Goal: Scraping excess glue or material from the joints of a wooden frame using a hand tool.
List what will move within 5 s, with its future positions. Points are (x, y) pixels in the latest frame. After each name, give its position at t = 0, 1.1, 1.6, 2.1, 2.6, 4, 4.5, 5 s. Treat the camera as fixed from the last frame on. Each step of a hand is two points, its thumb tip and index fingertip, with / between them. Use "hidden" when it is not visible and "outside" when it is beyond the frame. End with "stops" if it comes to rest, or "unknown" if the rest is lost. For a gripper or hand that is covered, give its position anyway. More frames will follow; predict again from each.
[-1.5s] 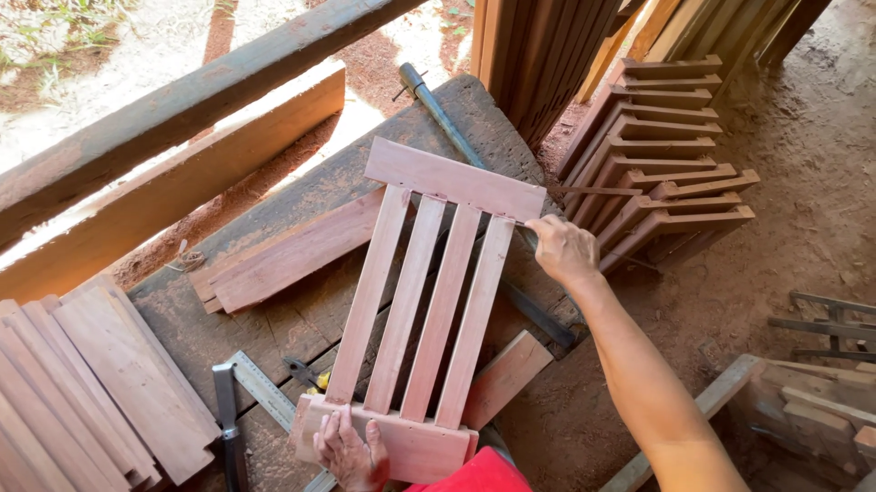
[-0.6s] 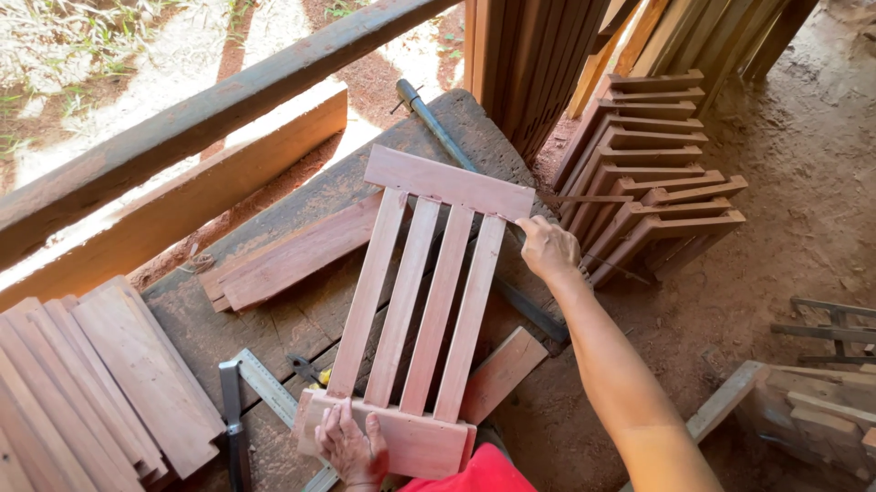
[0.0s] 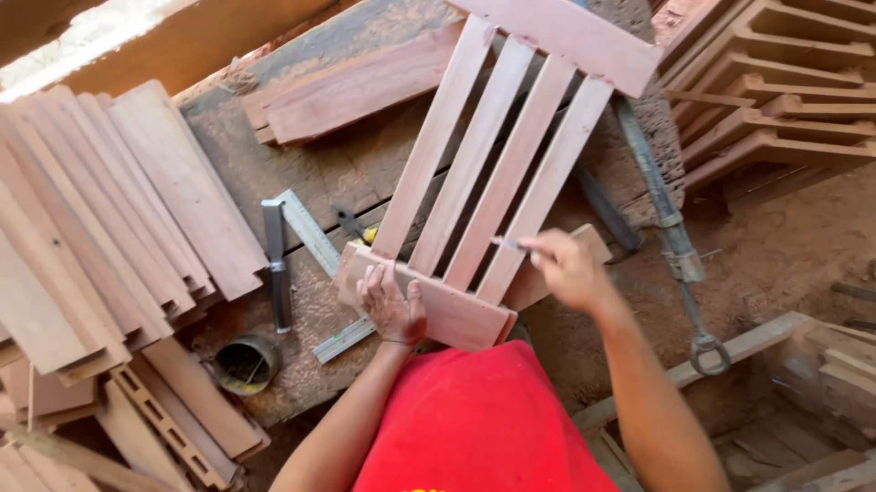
long thin metal scraper blade: (554, 256) (517, 322) (523, 320) (525, 320) (525, 325) (528, 359) (543, 378) outside
left hand: (420, 283)/(393, 260) (456, 339)/(447, 316) stops
right hand: (538, 257)/(523, 244) (489, 310)/(481, 296) (480, 304)/(473, 290) (481, 304)/(476, 291) (472, 303)/(463, 293) (512, 330)/(505, 308) (539, 390)/(545, 382) outside

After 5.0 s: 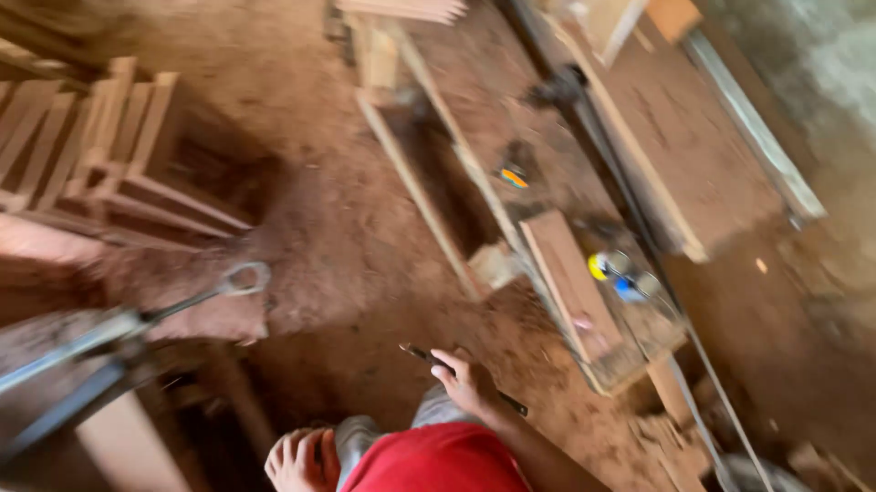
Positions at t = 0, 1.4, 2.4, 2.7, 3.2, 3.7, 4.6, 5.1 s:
long thin metal scraper blade: (463, 379) hidden (618, 363) (618, 374) (616, 369) (588, 425) (615, 367) (608, 369)
wooden board with a blob of putty: (571, 284) (561, 272) (602, 289) (605, 289) (598, 293) (586, 293) (595, 273) (595, 273)
left hand: (329, 433)/(324, 434) (545, 261)/(559, 258) (571, 322)/(589, 284) (579, 320)/(592, 282) (577, 323)/(586, 285) (562, 311)/(585, 280) (511, 332)/(528, 303) (421, 367)/(418, 329)

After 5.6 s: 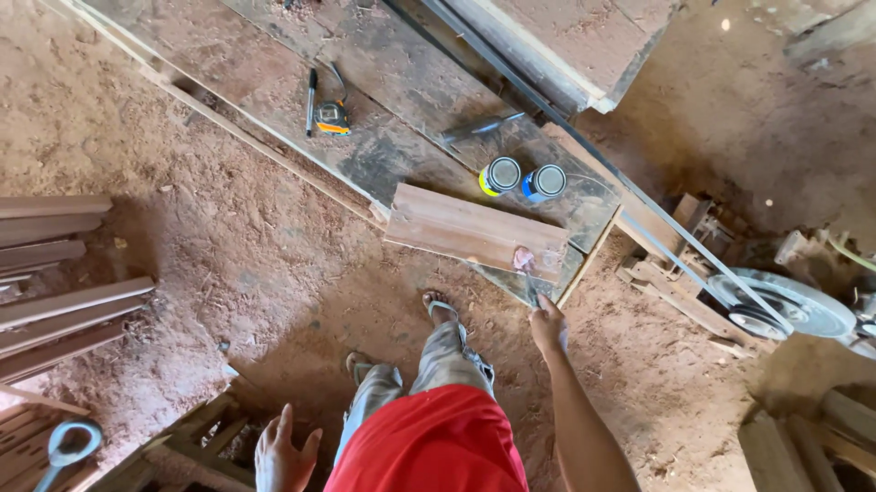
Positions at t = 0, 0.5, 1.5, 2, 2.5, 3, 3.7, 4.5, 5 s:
long thin metal scraper blade: (537, 306) (525, 313) (509, 321) (468, 336) (351, 467) outside outside outside outside
left hand: (318, 434)/(287, 406) (326, 419)/(293, 396) (330, 424)/(292, 406) (333, 469)/(299, 445) unknown
right hand: (536, 314)/(539, 290) (527, 316)/(525, 298) (511, 326)/(508, 306) (482, 352)/(483, 358) unknown

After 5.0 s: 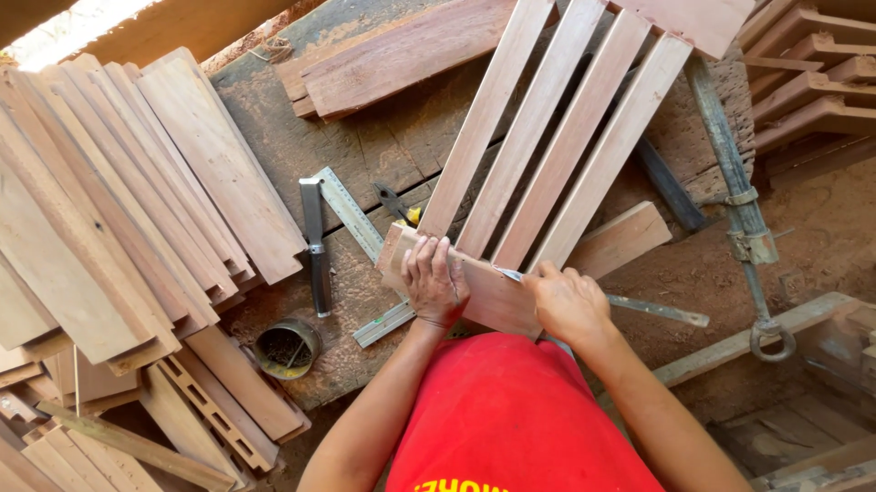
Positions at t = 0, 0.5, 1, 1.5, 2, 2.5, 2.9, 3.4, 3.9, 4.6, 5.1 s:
long thin metal scraper blade: (602, 298) (605, 302) (598, 296) (599, 280) (587, 273) (593, 271) (599, 272) (590, 277) (579, 323) (604, 290) (592, 290)
right hand: (544, 294)/(531, 291) (561, 289)/(550, 295) (557, 281)/(543, 276) (548, 270)/(532, 265) (542, 273)/(526, 268) (544, 267)/(527, 263) (549, 269)/(532, 264) (538, 275)/(520, 274) (533, 301)/(518, 283) (542, 289)/(531, 290) (546, 278)/(530, 271)

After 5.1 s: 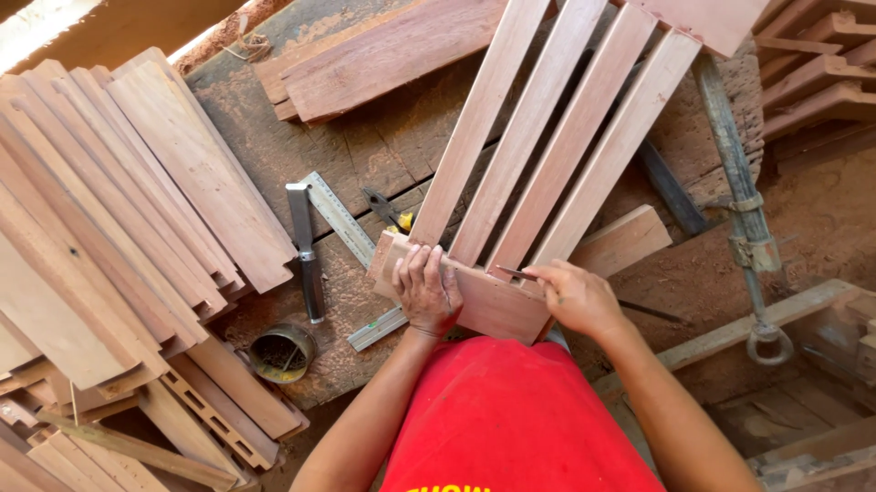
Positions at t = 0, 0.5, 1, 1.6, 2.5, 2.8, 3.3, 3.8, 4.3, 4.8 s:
right hand: (544, 283)/(527, 274) (535, 289)/(516, 281) (526, 275)/(514, 275) (531, 277)/(517, 276) (540, 282)/(522, 281) (545, 282)/(531, 280) (535, 280)/(522, 279) (531, 279)/(516, 275) (530, 276)/(513, 272) (537, 287)/(521, 282)

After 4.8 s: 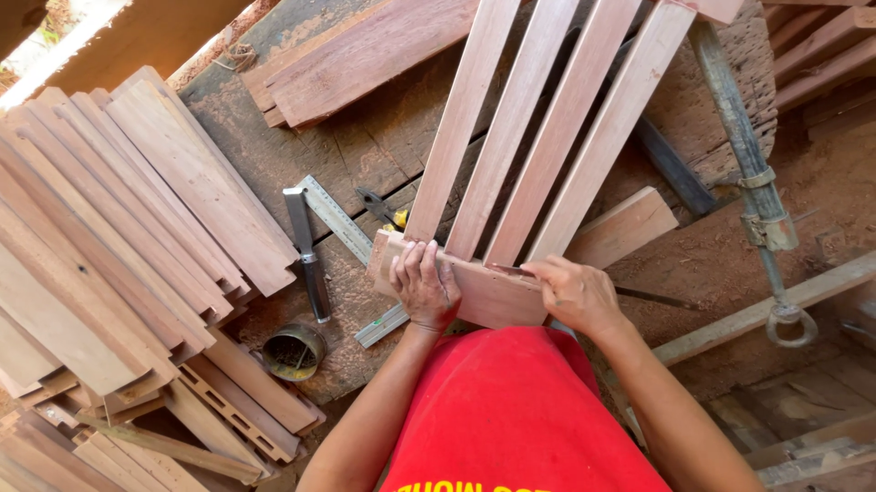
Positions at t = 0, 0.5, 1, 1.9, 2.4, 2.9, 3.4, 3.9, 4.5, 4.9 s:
long thin metal scraper blade: (594, 287) (599, 284) (610, 290) (672, 375) (696, 365) (695, 339) (658, 304) (642, 280) (649, 281) (646, 270)
left hand: (448, 262)/(436, 240) (449, 262)/(435, 240) (449, 260)/(436, 238) (520, 286)/(510, 261) (535, 291)/(521, 264) (506, 260)/(494, 237) stops
right hand: (544, 277)/(528, 272) (548, 278)/(534, 274) (561, 283)/(546, 275) (678, 368)/(669, 351) (681, 364)/(688, 337) (628, 320)/(629, 294) (592, 290)/(584, 280) (572, 277)/(571, 276) (599, 288)/(589, 271) (578, 275)/(572, 269)

